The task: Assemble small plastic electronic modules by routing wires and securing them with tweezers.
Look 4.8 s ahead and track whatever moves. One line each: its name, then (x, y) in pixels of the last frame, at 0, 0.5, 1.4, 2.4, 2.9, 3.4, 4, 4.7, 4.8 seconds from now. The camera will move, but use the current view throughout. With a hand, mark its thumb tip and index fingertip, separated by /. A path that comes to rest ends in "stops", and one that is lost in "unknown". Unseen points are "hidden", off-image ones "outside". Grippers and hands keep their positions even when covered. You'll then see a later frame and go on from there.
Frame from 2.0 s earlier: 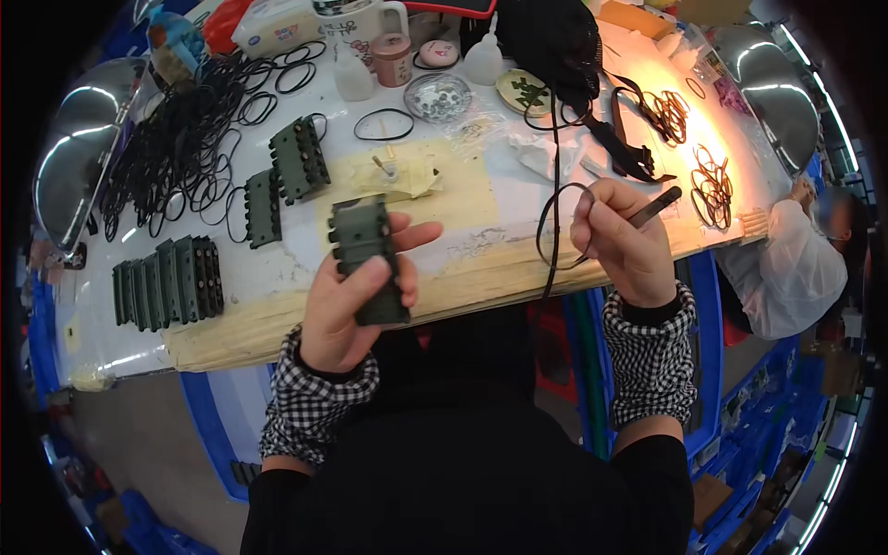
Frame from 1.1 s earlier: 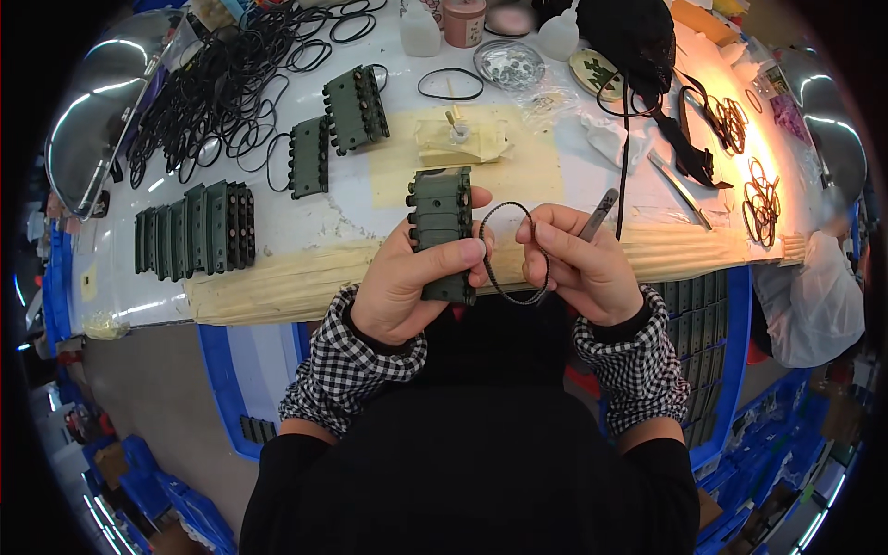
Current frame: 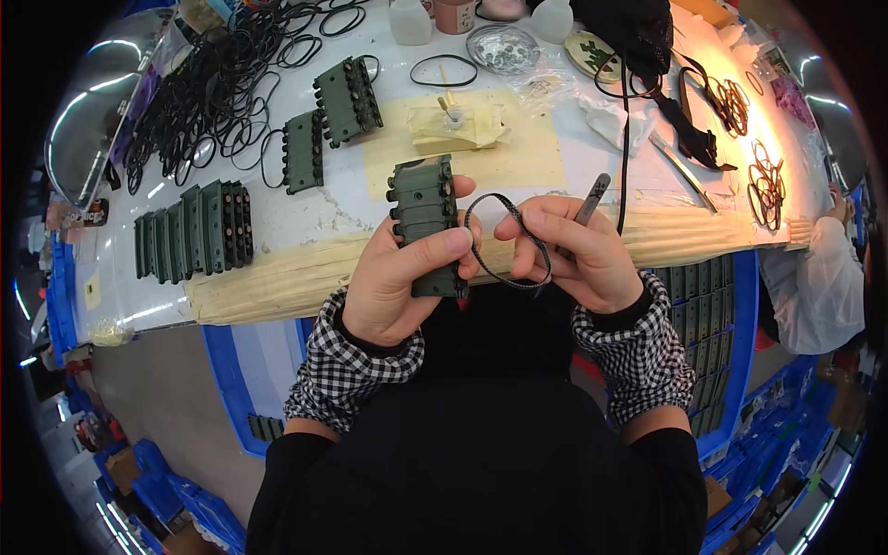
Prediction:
green toy tank chassis: (427, 225) (427, 230) (442, 229) (472, 257) (468, 252) (457, 244) (458, 250) stops
black rubber track loop: (508, 241) (509, 238) (521, 238) (508, 255) (496, 247) (472, 220) (466, 230) stops
metal tweezers: (581, 218) (604, 225) (572, 301) (596, 236) (564, 218) (561, 250) (554, 280) (563, 289) (563, 297)
left hand: (462, 235)/(464, 183) (465, 243)/(466, 189) (498, 264)/(487, 210) (459, 235)/(491, 219) (458, 234)/(486, 210) (434, 223)/(469, 200) (434, 226)/(470, 206) (443, 232)/(477, 200) (449, 236)/(480, 201)
right hand: (535, 210)/(499, 230) (557, 210)/(530, 205) (529, 235)/(520, 204) (523, 223)/(527, 217) (508, 221)/(511, 225) (499, 230)/(492, 204) (502, 237)/(489, 202) (502, 244)/(495, 216) (499, 252)/(491, 224)

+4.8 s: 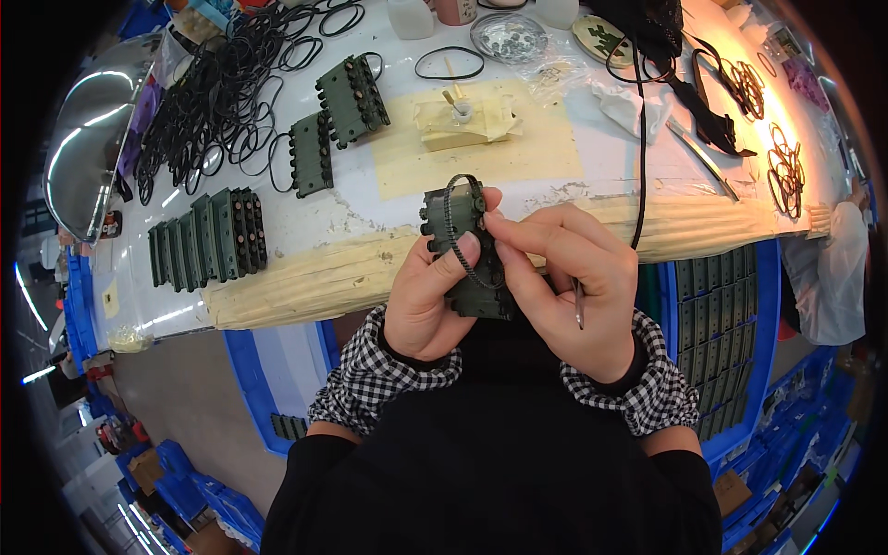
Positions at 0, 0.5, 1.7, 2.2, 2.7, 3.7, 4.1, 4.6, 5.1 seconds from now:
green toy tank chassis: (466, 253) (466, 240) (446, 267) (435, 251) (431, 251) (427, 234) stops
black rubber track loop: (473, 232) (498, 225) (454, 271) (449, 256) (445, 253) (440, 231) (445, 231) (440, 230) (437, 240)
metal tweezers: (579, 298) (588, 290) (501, 363) (562, 358) (540, 339) (545, 347) (572, 315) (543, 349) (545, 348)
left hand: (459, 237)/(491, 197) (488, 251)/(491, 208) (421, 230)/(458, 236) (384, 209)/(433, 215) (386, 206)/(428, 216) (373, 184)/(411, 187) (383, 187)/(421, 191) (376, 190)/(411, 188) (371, 204)/(409, 200)
right hand: (511, 251)/(502, 224) (504, 254)/(522, 258) (462, 324)/(484, 312) (497, 316)/(488, 290) (496, 305)/(499, 290) (500, 292)/(504, 280) (494, 295)/(504, 273) (493, 291)/(502, 262) (483, 296)/(493, 267)

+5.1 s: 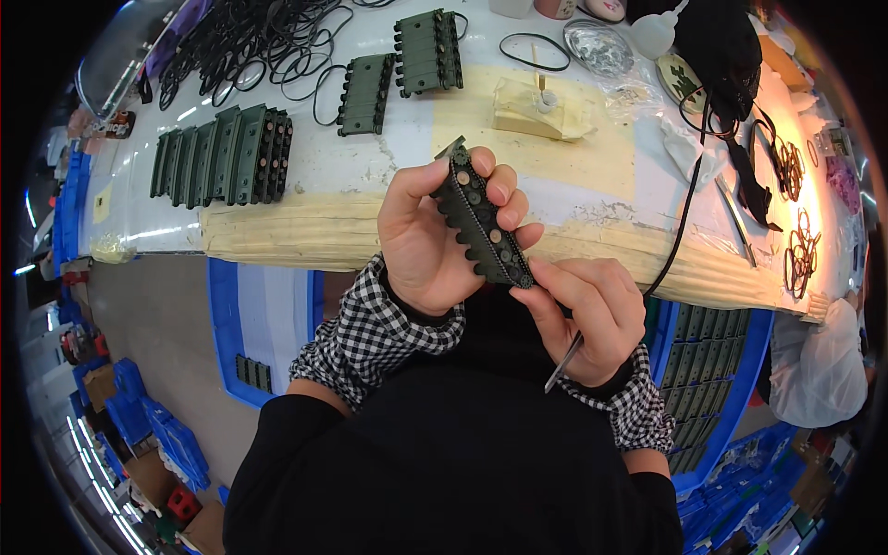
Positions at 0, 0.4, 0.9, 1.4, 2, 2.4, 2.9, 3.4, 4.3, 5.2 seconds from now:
green toy tank chassis: (481, 216) (488, 217) (482, 222) (496, 243) (507, 257) (503, 254) (506, 256) (502, 255) (488, 202) (484, 207)
black rubber track loop: (491, 221) (499, 221) (492, 229) (501, 250) (512, 263) (509, 260) (512, 263) (508, 261) (498, 207) (490, 211)
metal tweezers: (568, 357) (577, 353) (570, 358) (624, 308) (612, 291) (618, 281) (621, 279) (620, 278) (670, 188) (604, 148)
thin glue applicator stick: (541, 83) (541, 83) (541, 83) (541, 83) (541, 83) (541, 83) (541, 83) (541, 83) (541, 83) (532, 120)
left hand: (434, 163)/(474, 171) (446, 169)/(496, 174) (437, 174)/(484, 191) (462, 205)/(502, 224) (480, 215)/(505, 239) (480, 221)/(507, 236) (480, 214)/(509, 236) (475, 213)/(504, 236) (467, 152)/(497, 177) (455, 164)/(511, 187)
right hand: (516, 289)/(538, 264) (528, 286)/(552, 266) (522, 294)/(543, 272) (737, 403)/(612, 255) (549, 292)/(563, 239) (559, 268)/(562, 240) (572, 273)/(572, 238) (570, 274)/(564, 238) (630, 164)/(625, 156) (568, 110)/(550, 121)

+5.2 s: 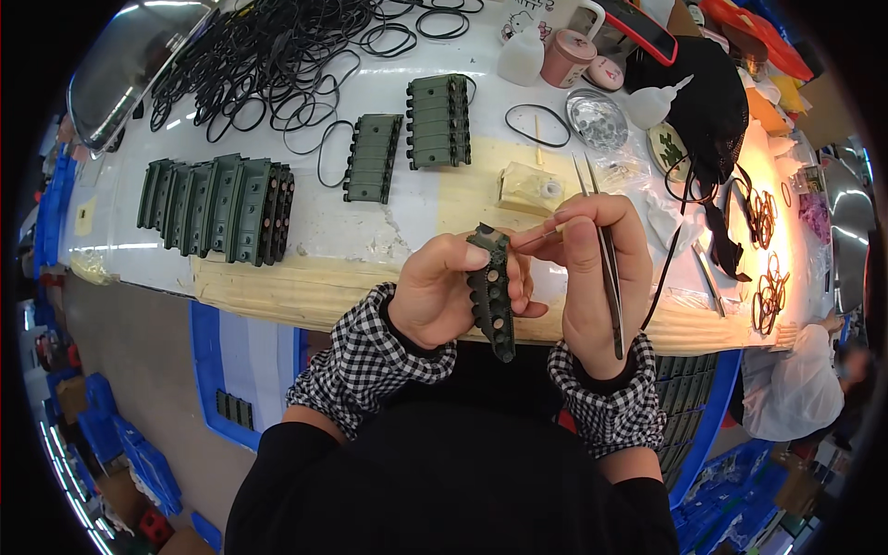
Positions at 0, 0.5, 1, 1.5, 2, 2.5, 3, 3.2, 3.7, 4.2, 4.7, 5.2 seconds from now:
green toy tank chassis: (491, 293) (492, 296) (493, 297) (489, 293) (490, 284) (490, 287) (490, 287) (491, 287) (505, 300) (512, 316) (512, 324) (514, 329)
black rubber track loop: (497, 297) (497, 300) (499, 301) (495, 297) (495, 289) (495, 294) (495, 294) (496, 294) (513, 307) (516, 323) (516, 331) (517, 336)
metal tweezers: (605, 254) (606, 257) (610, 258) (642, 259) (604, 242) (596, 309) (598, 309) (598, 311) (610, 331) (608, 361) (608, 367) (600, 387)
thin glue applicator stick: (549, 232) (548, 235) (552, 238) (591, 219) (549, 179) stops
left hand: (468, 252)/(515, 272) (468, 254)/(514, 281) (468, 254)/(515, 281) (468, 252)/(504, 276) (464, 251)/(499, 270) (465, 257)/(501, 266) (466, 263)/(504, 268) (468, 268)/(506, 268) (495, 279)/(513, 280) (486, 280)/(521, 293) (486, 288)/(520, 302) (485, 292)/(517, 303)
right hand: (579, 220)/(559, 221) (581, 222)/(561, 222) (584, 219)/(568, 221) (621, 207)/(611, 206) (574, 194)/(602, 162) (529, 302)/(541, 270) (530, 291)/(536, 274) (531, 292)/(538, 278) (552, 312)/(557, 296) (540, 331)/(555, 313) (541, 337)/(557, 320) (536, 345)/(551, 332)

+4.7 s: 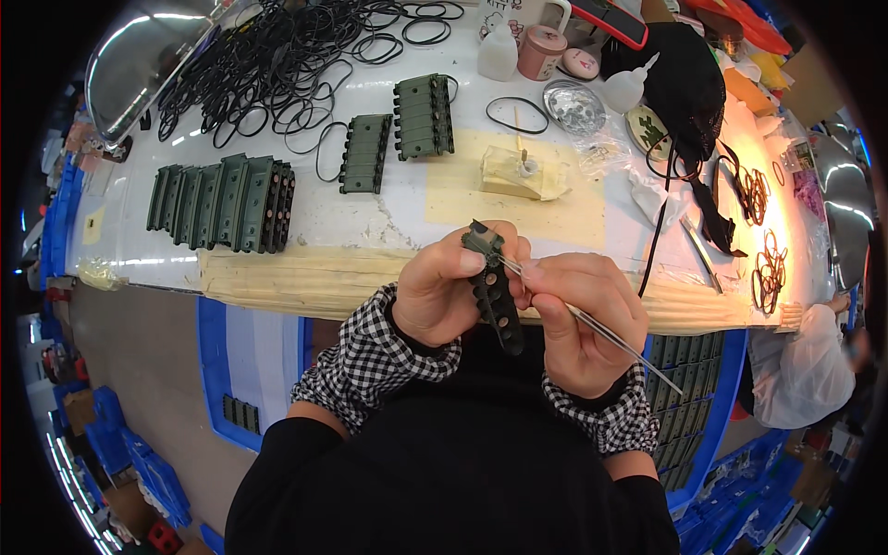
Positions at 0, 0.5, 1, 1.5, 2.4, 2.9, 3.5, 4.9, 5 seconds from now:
green toy tank chassis: (494, 287) (496, 292) (496, 295) (495, 292) (495, 284) (494, 284) (494, 283) (467, 236) (467, 237)
black rubber track loop: (498, 294) (500, 299) (500, 302) (502, 300) (497, 291) (497, 291) (502, 290) (473, 242) (473, 243)
metal tweezers: (591, 322) (585, 342) (596, 324) (602, 324) (582, 327) (596, 320) (612, 312) (566, 191) (589, 210)
thin glue applicator stick: (524, 157) (524, 157) (524, 157) (524, 157) (524, 157) (524, 157) (524, 157) (527, 151) (542, 154)
left hand: (466, 252)/(501, 268) (465, 255)/(498, 269) (466, 264)/(503, 277) (468, 278)/(505, 277) (457, 267)/(497, 264) (459, 266)/(494, 263) (478, 264)/(504, 268) (482, 247)/(475, 222) (480, 250)/(476, 222)

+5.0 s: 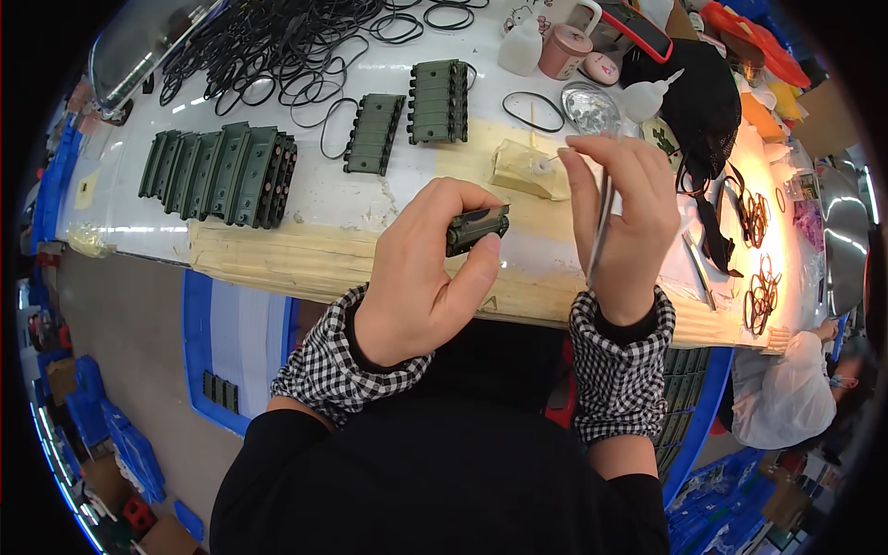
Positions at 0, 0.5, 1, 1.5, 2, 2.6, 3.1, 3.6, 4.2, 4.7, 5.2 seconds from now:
green toy tank chassis: (476, 229) (490, 246) (487, 248) (479, 280) (483, 290) (482, 288) (471, 268) (476, 276) (476, 279) (481, 279) (483, 282)
black rubber track loop: (481, 236) (493, 251) (491, 257) (483, 283) (486, 293) (485, 291) (475, 274) (480, 284) (480, 286) (486, 287) (501, 286)
metal tweezers: (602, 215) (611, 247) (639, 242) (607, 224) (611, 248) (618, 213) (588, 261) (582, 305) (583, 310) (586, 316) (760, 270)
thin glue applicator stick: (562, 153) (547, 235) (570, 219) (573, 158) (554, 225) (579, 155) (544, 150) stops
left hand: (489, 244)/(486, 214) (500, 262)/(501, 228) (495, 268)/(500, 239) (453, 217)/(498, 235) (469, 222)/(555, 212) (472, 222)/(498, 245) (432, 215)/(473, 234) (440, 223)/(475, 243) (442, 227)/(475, 245) (432, 232)/(478, 242) (482, 268)/(501, 228)
right hand: (574, 157)/(587, 151) (568, 213)/(570, 210) (611, 195)/(599, 192) (585, 156)/(595, 157) (579, 204)/(569, 209) (592, 149)/(603, 153) (547, 232)/(576, 191) (510, 296)/(524, 268) (509, 297)/(520, 272) (515, 291)/(526, 277) (753, 253)/(742, 251)

